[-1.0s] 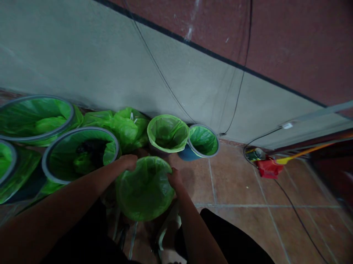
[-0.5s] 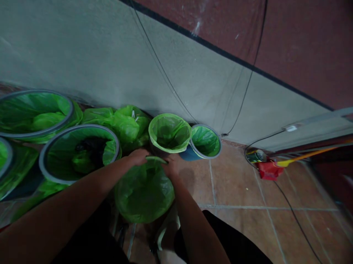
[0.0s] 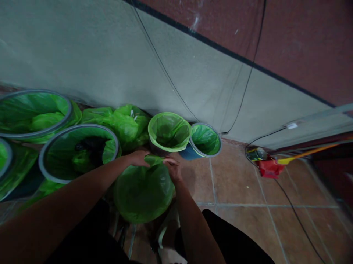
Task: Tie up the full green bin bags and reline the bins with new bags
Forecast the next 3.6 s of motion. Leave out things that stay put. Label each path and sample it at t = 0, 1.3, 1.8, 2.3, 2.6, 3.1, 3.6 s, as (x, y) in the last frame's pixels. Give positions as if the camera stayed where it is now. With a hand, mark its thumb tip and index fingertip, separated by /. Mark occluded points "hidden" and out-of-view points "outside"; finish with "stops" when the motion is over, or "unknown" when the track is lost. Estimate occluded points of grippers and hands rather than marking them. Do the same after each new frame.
small pale plastic bin: (144, 191) (142, 195) (151, 187) (149, 188) (150, 188) (150, 189) (145, 184)
empty light green bin bag: (144, 188) (142, 193) (152, 185) (150, 185) (150, 186) (150, 186) (145, 181)
right hand: (163, 162)/(162, 163) (162, 171)/(162, 164) (178, 166)/(175, 165) (173, 172)/(172, 169) (177, 163)/(174, 162) (171, 169)/(173, 163) (174, 166)/(176, 162)

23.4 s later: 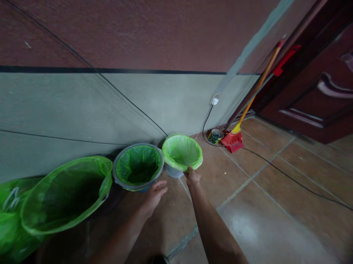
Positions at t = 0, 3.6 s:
small pale plastic bin: (180, 159) (167, 172)
empty light green bin bag: (183, 153) (172, 163)
left hand: (168, 188)/(168, 183) outside
right hand: (188, 165)/(189, 168) (102, 222)/(94, 236)

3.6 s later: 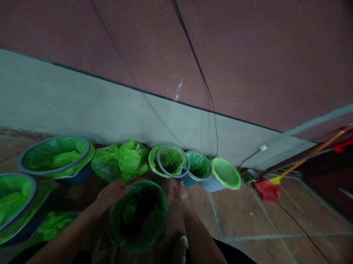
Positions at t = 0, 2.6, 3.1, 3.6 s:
large dark blue bin: (138, 218) (133, 227) stops
green bin bag with dark rubbish: (138, 214) (141, 207) (140, 209) (143, 210)
right hand: (182, 182)/(177, 187) (176, 195)/(175, 200) unknown

